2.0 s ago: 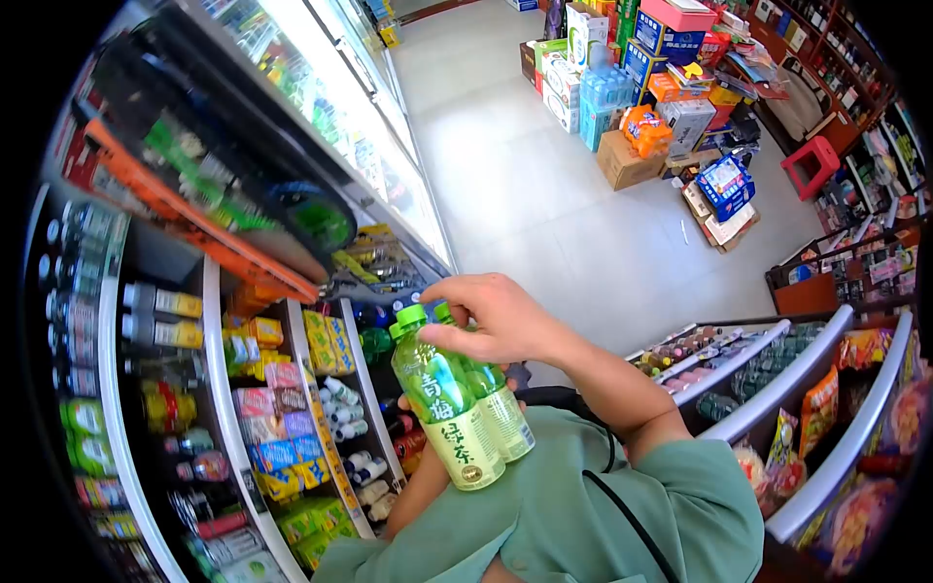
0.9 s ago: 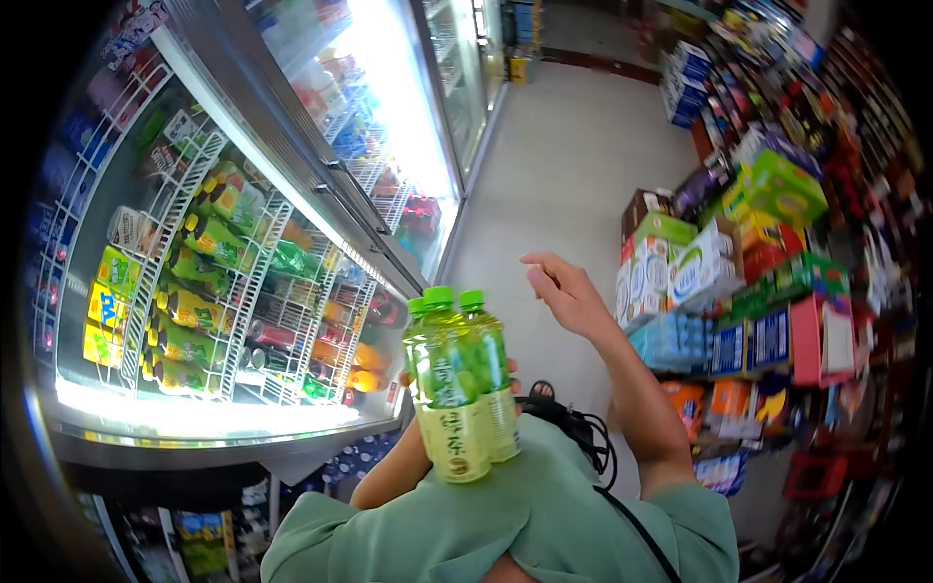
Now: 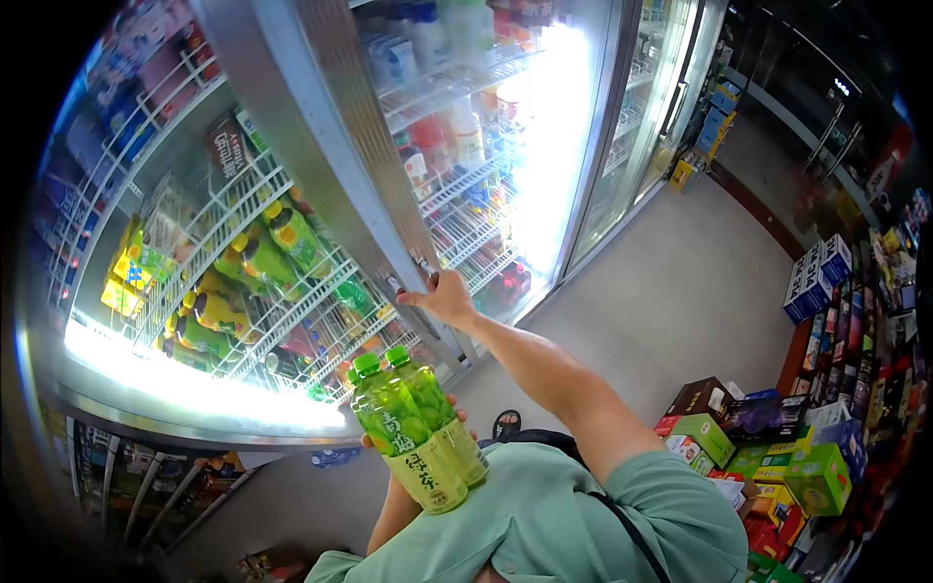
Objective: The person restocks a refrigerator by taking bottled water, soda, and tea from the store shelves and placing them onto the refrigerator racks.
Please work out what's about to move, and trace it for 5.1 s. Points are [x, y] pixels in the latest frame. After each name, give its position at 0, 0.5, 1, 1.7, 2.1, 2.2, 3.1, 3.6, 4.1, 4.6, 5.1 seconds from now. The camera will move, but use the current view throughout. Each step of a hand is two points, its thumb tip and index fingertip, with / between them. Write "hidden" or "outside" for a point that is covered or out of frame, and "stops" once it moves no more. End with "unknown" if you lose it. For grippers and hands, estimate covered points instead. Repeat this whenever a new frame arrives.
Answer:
green tea bottle: [408, 434] [518, 423] [611, 377] [558, 264] [534, 225] [517, 211] hidden hidden hidden hidden hidden
green tea bottle: [445, 417] [554, 407] [637, 364] [560, 306] [527, 282] [524, 297] [509, 315] [518, 275] [488, 202] hidden hidden
green tea bottle: [369, 411] [476, 400] [586, 379] [532, 286] [515, 306] [514, 321] [506, 347] [505, 296] [501, 318] [508, 336] [515, 314]
glass refrigerator door: [481, 153] [543, 184] [729, 195] [664, 120] stops
left hand: [364, 438]/[431, 379] [485, 430]/[543, 368] [577, 386]/[624, 340] [514, 277]/[541, 258] [502, 308]/[509, 277] [501, 328]/[506, 290] [493, 353]/[490, 314] [493, 293]/[496, 258] [501, 313]/[485, 295] [511, 337]/[488, 317] [514, 320]/[495, 289]
right hand: [404, 303]/[440, 296] [567, 361]/[573, 367] [746, 322]/[737, 316] [543, 232]/[550, 235] [526, 209]/[519, 207] [517, 205]/[509, 191] [440, 195]/[442, 185] [489, 254]/[487, 263] [497, 214]/[487, 191] [458, 196]/[456, 186] [460, 204]/[455, 196]

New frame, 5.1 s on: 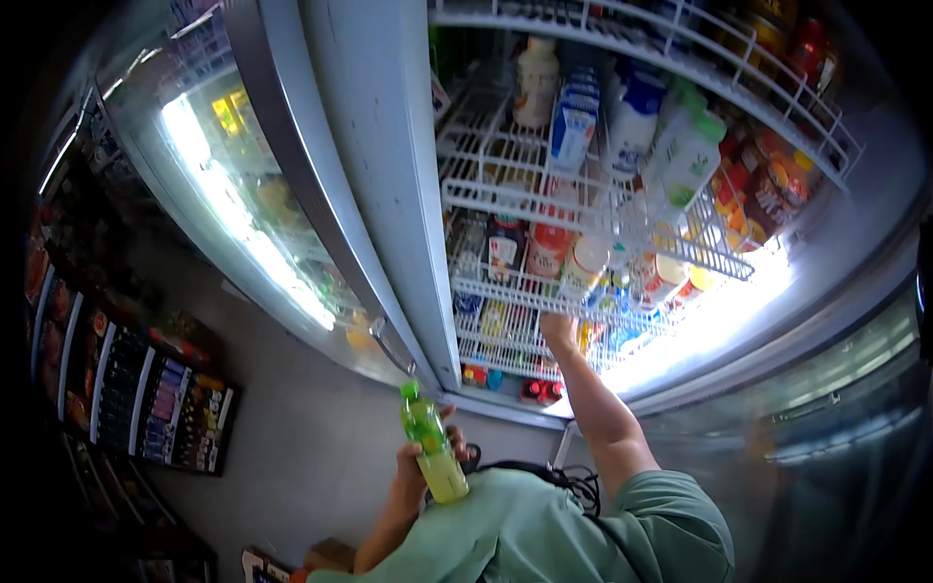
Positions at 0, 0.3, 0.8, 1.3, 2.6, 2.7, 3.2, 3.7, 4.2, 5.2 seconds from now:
green tea bottle: [433, 443] [470, 417] [514, 399] [557, 327] hidden hidden hidden hidden hidden hidden
glass refrigerator door: [787, 445] [787, 445] [787, 445] [787, 445] [787, 445] [787, 445] [787, 445] [787, 445] [825, 433] [714, 427]
left hand: [419, 448]/[453, 409] [449, 406]/[506, 394] [497, 388]/[529, 404] [428, 454]/[431, 463] [447, 429]/[446, 432] [453, 423]/[453, 426] [413, 474]/[417, 479] [418, 469]/[424, 473] [403, 460]/[399, 467] [297, 495]/[300, 499]
right hand: [543, 308]/[549, 297] [511, 349]/[498, 369] [520, 397]/[530, 375] [551, 335]/[572, 321] [509, 223]/[526, 182] [511, 76]/[538, 53] [528, 41]/[541, 18] [531, 63]/[537, 46] [559, 429]/[561, 413] [437, 523]/[446, 514]

